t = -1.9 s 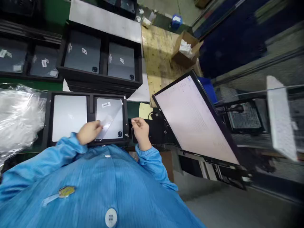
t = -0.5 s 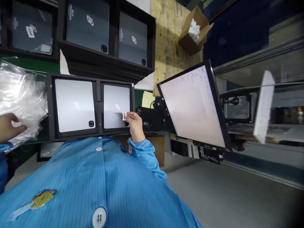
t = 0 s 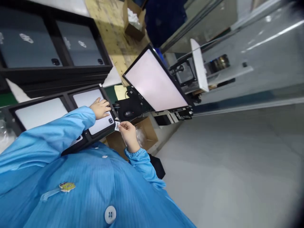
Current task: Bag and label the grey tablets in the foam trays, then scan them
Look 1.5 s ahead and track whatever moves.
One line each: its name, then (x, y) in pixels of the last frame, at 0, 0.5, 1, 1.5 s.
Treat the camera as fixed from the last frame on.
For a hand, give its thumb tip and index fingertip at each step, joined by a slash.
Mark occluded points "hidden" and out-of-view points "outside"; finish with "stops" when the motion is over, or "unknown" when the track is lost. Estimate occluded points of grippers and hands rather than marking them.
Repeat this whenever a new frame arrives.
black foam tray: (64, 120) (64, 120) (64, 120) (82, 125)
grey tablet: (42, 115) (42, 115) (42, 115) (55, 135)
grey tablet: (93, 110) (84, 106) (96, 111) (98, 114)
small white barcode label: (117, 126) (102, 110) hidden hidden
left hand: (115, 114)/(112, 110) (92, 112)/(90, 113) (94, 135)/(94, 129) (45, 159)/(39, 161)
right hand: (117, 125)/(119, 126) (100, 111)/(101, 110) (116, 111)/(116, 108) (118, 120)/(114, 113)

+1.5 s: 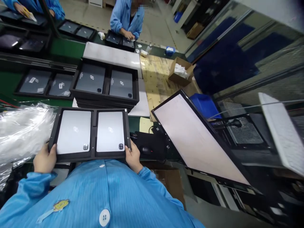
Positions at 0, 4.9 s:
black foam tray: (93, 133) (103, 80)
grey tablet: (75, 132) (92, 74)
grey tablet: (110, 131) (122, 81)

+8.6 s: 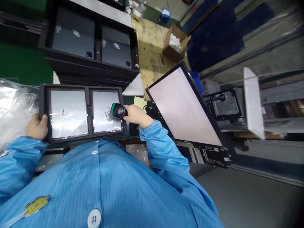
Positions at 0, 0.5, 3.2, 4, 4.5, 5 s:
handheld barcode scanner: (119, 111) (120, 107) (129, 118) stops
clear plastic bag: (69, 115) (69, 115) (61, 115) (28, 115) hidden hidden
small white barcode label: (64, 112) (64, 112) (64, 112) (66, 114) (66, 113) (86, 116)
right hand: (125, 116)/(123, 111) (124, 113)/(124, 109) (87, 120)/(88, 120) (69, 115)/(69, 115) (68, 115)/(69, 115) (87, 116)/(90, 121)

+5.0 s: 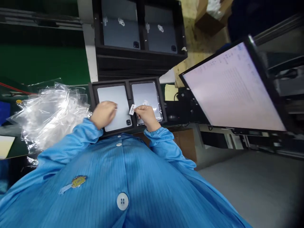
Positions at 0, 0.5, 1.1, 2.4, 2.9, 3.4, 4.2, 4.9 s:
black foam tray: (128, 105) (128, 105) (128, 105) (128, 105) (128, 105) (128, 105) (128, 105) (137, 107)
grey tablet: (114, 108) (116, 100) (131, 103) (131, 103) (131, 103) (131, 103) (131, 103) (124, 109)
small white barcode label: (133, 110) (123, 105) hidden hidden hidden hidden hidden hidden
small white barcode label: (146, 104) (146, 104) (146, 104) (146, 105) (147, 104) (169, 113) hidden hidden
left hand: (113, 111)/(114, 110) (122, 108)/(122, 109) (146, 113)/(144, 111) unknown
right hand: (132, 109)/(136, 113) (124, 107)/(124, 109) (167, 105)/(164, 106) (147, 108)/(149, 109) (147, 105)/(149, 107) (168, 114)/(168, 117) (162, 101)/(161, 102) (174, 114)/(171, 105)

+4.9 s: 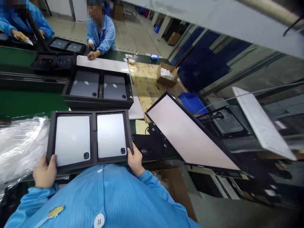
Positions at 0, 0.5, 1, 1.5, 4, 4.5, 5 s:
black foam tray: (92, 139) (100, 80) (100, 83) (101, 81) stops
grey tablet: (73, 139) (82, 77) (83, 81) (86, 79) stops
grey tablet: (111, 135) (116, 82) (115, 85) (119, 83) stops
black foam tray: hidden (91, 141) (91, 141) (93, 141) (100, 136) (100, 136) (91, 139)
grey tablet in clear bag: hidden (76, 143) (76, 143) (77, 141) (87, 147) (87, 147) (78, 140)
grey tablet in clear bag: hidden (107, 138) (107, 138) (108, 138) (106, 132) (106, 132) (107, 137)
handheld barcode scanner: (132, 141) (132, 141) (132, 141) (132, 141) (132, 141) (132, 132) (109, 131)
black computer mouse: (146, 154) (146, 154) (146, 154) (146, 154) (151, 148) (147, 149) (147, 149)
left hand: (55, 153)/(55, 151) (64, 80)/(62, 82) (65, 84)/(59, 83) (63, 143)/(60, 140) unknown
right hand: (129, 148)/(129, 140) (131, 93)/(130, 92) (131, 91)/(130, 92) (127, 144)/(128, 144) (148, 143)/(152, 145) (127, 132)/(128, 134) (113, 136)/(112, 133)

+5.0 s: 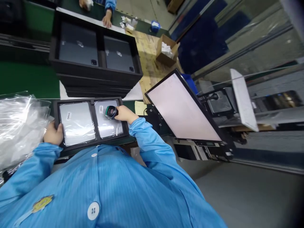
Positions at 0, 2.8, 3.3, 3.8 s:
grey tablet: (79, 44) (79, 44) (83, 49) (87, 53)
black foam tray: (90, 122) (102, 125) (105, 116) (116, 102)
grey tablet in clear bag: (77, 123) (81, 127) (70, 110) (77, 110)
grey tablet in clear bag: (108, 118) (110, 122) (110, 121) (114, 115)
handheld barcode scanner: (112, 112) (133, 119) stops
stack of black foam trays: (97, 67) (97, 67) (100, 65) (112, 61)
right hand: (116, 117)/(114, 114) (123, 129)/(125, 123) (123, 130)/(126, 123) (131, 98)/(130, 94)

